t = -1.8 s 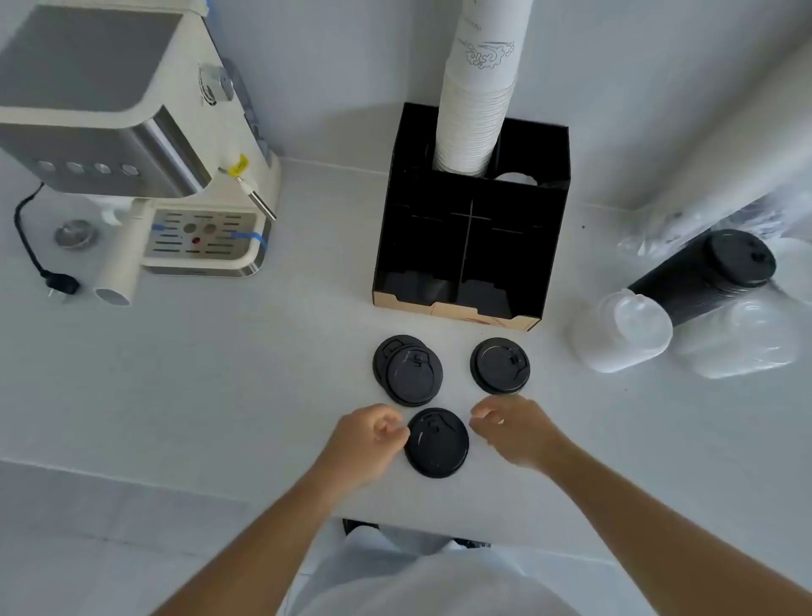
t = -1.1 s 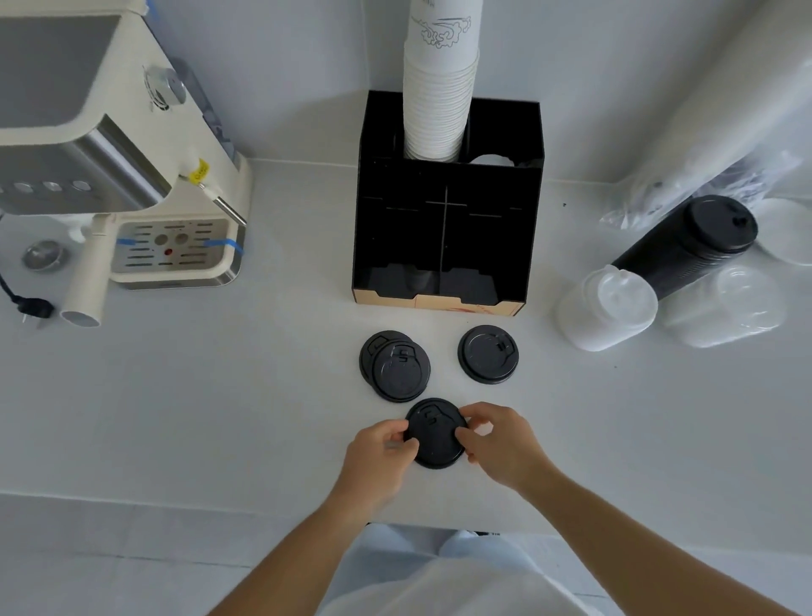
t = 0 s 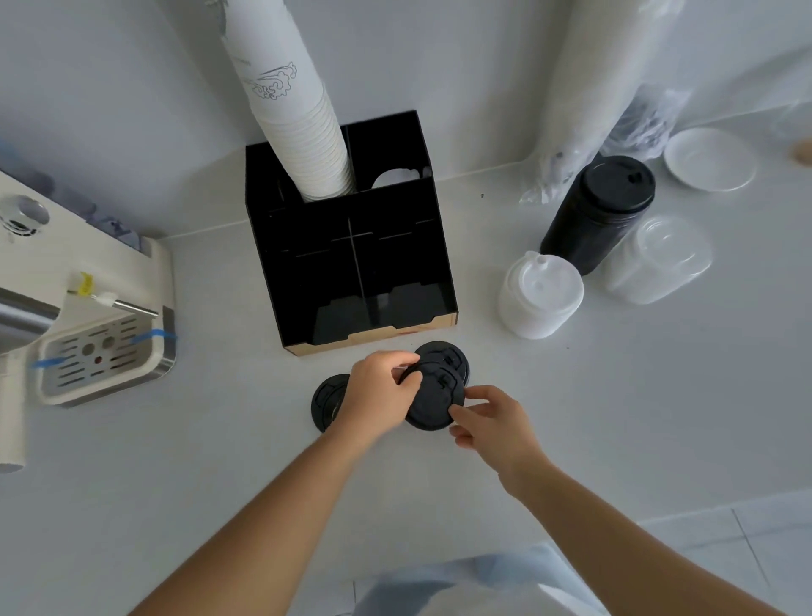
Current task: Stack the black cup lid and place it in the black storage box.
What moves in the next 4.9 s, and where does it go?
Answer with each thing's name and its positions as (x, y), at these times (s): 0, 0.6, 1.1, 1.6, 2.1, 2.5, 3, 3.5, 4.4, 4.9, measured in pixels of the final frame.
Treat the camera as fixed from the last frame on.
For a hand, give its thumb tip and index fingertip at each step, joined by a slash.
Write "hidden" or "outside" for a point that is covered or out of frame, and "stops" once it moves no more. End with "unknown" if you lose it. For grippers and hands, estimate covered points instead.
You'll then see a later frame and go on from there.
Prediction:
black cup lid: (431, 396) (442, 371) (440, 371) (435, 374) (401, 417) (362, 429) (352, 418) (353, 420) (336, 407) (336, 404)
left hand: (416, 371)/(417, 352) (426, 349)/(428, 334) (420, 357)/(428, 349) (413, 369)/(408, 351) (390, 436)/(372, 412) (339, 435)/(328, 423) (329, 419)/(326, 410) (332, 430)/(325, 411) (321, 423)/(328, 428) (324, 422)/(325, 438)
right hand: (451, 407)/(457, 396) (464, 382)/(471, 369) (462, 380)/(465, 380) (462, 376)/(464, 361) (430, 405)/(420, 388) (387, 409)/(379, 396) (378, 401)/(371, 389) (378, 398)/(370, 386) (346, 375)/(345, 366) (345, 374)/(348, 371)

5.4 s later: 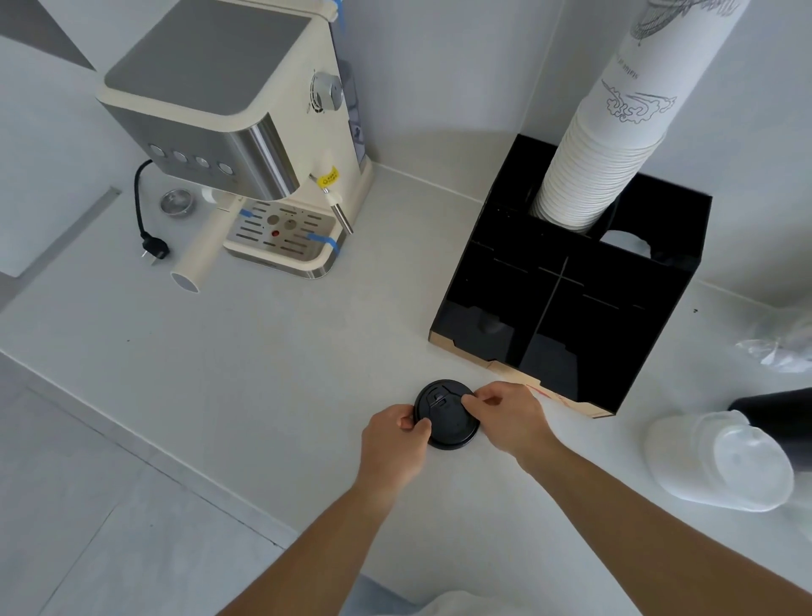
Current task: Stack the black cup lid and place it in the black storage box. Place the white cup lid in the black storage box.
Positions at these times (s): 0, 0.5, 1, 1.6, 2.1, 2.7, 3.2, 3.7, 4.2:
black cup lid: (447, 414) (450, 408) (507, 391) (575, 359) (580, 359) (571, 357) (577, 356) (570, 354) (570, 354)
left hand: (420, 420)/(405, 436) (428, 415)/(433, 407) (491, 389)/(473, 369) (564, 357)/(549, 328) (602, 318)/(555, 321) (595, 285)/(561, 321) (603, 287)/(564, 328) (546, 334)/(565, 362) (607, 411)/(622, 434)
right hand: (466, 391)/(467, 399) (471, 395)/(477, 391) (543, 388)/(545, 380) (616, 376)/(621, 353) (601, 372)/(596, 369) (607, 335)/(586, 350) (612, 340)/(590, 350) (701, 407)/(654, 404) outside

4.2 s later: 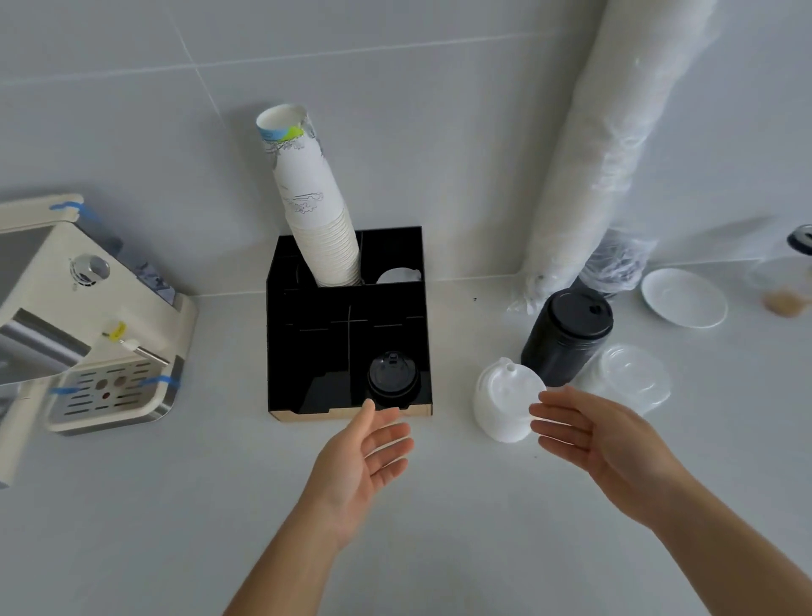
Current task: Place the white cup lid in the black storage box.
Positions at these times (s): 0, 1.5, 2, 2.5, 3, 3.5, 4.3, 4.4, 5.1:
stack of white cup lids: (509, 400) (513, 395) (502, 368) (443, 285) (397, 220) (392, 219) (393, 232) stops
left hand: (371, 404)/(402, 415) (511, 387)/(510, 382) (498, 378)/(484, 361) (437, 289)/(416, 278) (387, 216)/(372, 222) (382, 207)/(380, 215) (377, 213)/(381, 227) (382, 219)/(383, 230) (380, 224)/(381, 239)
right hand: (560, 393)/(537, 403) (531, 395)/(523, 388) (529, 362)/(511, 352) (467, 277)/(454, 272) (418, 188)/(412, 212) (408, 201)/(406, 213) (407, 217)/(412, 229) (406, 218)/(411, 229) (406, 226)/(413, 238)

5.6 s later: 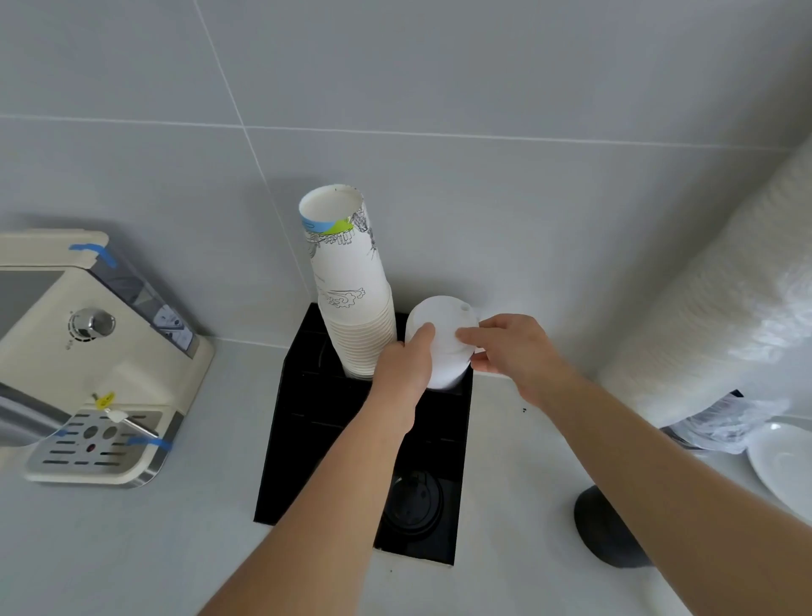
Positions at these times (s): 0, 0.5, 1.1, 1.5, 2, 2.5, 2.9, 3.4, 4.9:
stack of white cup lids: (443, 340) (439, 348) (439, 356) stops
stack of translucent cup lids: (666, 597) (666, 597) (666, 597) (666, 597) (666, 597) (666, 597) (666, 597) (666, 597) outside
left hand: (432, 324)/(423, 338) (428, 335)/(420, 351) (431, 353)/(405, 333) (430, 369)/(422, 381) (426, 370)/(422, 356) (426, 466)/(435, 450) (507, 608)/(535, 602) outside outside
right hand: (457, 334)/(468, 341) (456, 338)/(466, 344) (467, 349)/(472, 353) (461, 350)/(463, 331) (467, 354)/(464, 334) (545, 412)/(538, 402) outside/(741, 593) outside outside

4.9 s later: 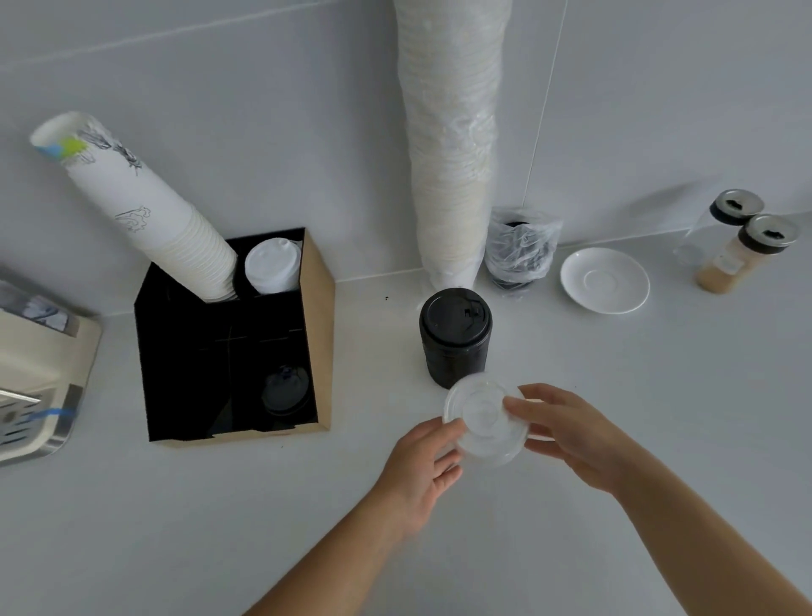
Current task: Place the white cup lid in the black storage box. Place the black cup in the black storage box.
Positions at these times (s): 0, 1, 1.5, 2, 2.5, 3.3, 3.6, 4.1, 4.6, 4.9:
stack of translucent cup lids: (486, 418) (288, 428) (203, 407) (196, 387) (214, 391) (192, 391) stops
left hand: (463, 424)/(462, 421) (199, 464)/(217, 451) (101, 439)/(142, 418) (138, 414)/(145, 407) (154, 405)/(178, 406) (129, 405)/(153, 406) (86, 431)/(126, 427) (92, 440)/(125, 435) (198, 420)/(233, 416) (287, 395)/(315, 397)
right hand: (503, 404)/(502, 401) (262, 430)/(282, 424) (171, 397)/(186, 394) (165, 374)/(165, 366) (186, 383)/(184, 378) (181, 374)/(204, 362) (174, 378)/(181, 369) (259, 378)/(252, 372) (426, 379)/(416, 370) (526, 362)/(500, 359)

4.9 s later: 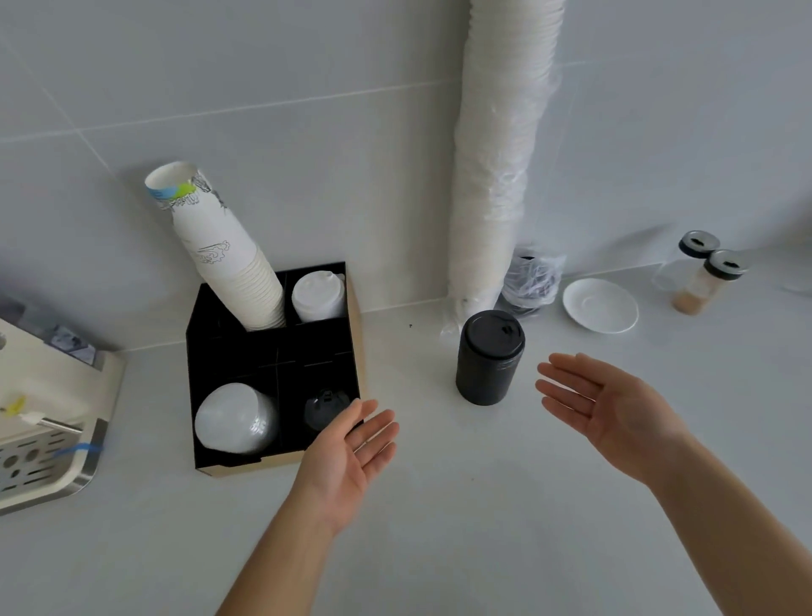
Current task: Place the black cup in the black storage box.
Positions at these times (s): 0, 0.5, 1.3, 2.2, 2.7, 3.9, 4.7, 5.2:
tall black cup-like stack of lids: (490, 356) (490, 356) (484, 347) (479, 353) (482, 354) (347, 384) (313, 378) (312, 380)
left hand: (362, 404)/(381, 407) (464, 338)/(461, 343) (450, 334)/(460, 361) (449, 335)/(464, 359) (436, 343)/(450, 375) (289, 418)/(328, 427) (267, 410)/(298, 417) (277, 401)/(301, 415)
right hand: (571, 363)/(547, 363) (518, 343)/(527, 339) (498, 334)/(495, 329) (492, 342)/(487, 330) (498, 337)/(489, 326) (356, 351)/(351, 362) (314, 351)/(314, 353) (311, 352)/(312, 355)

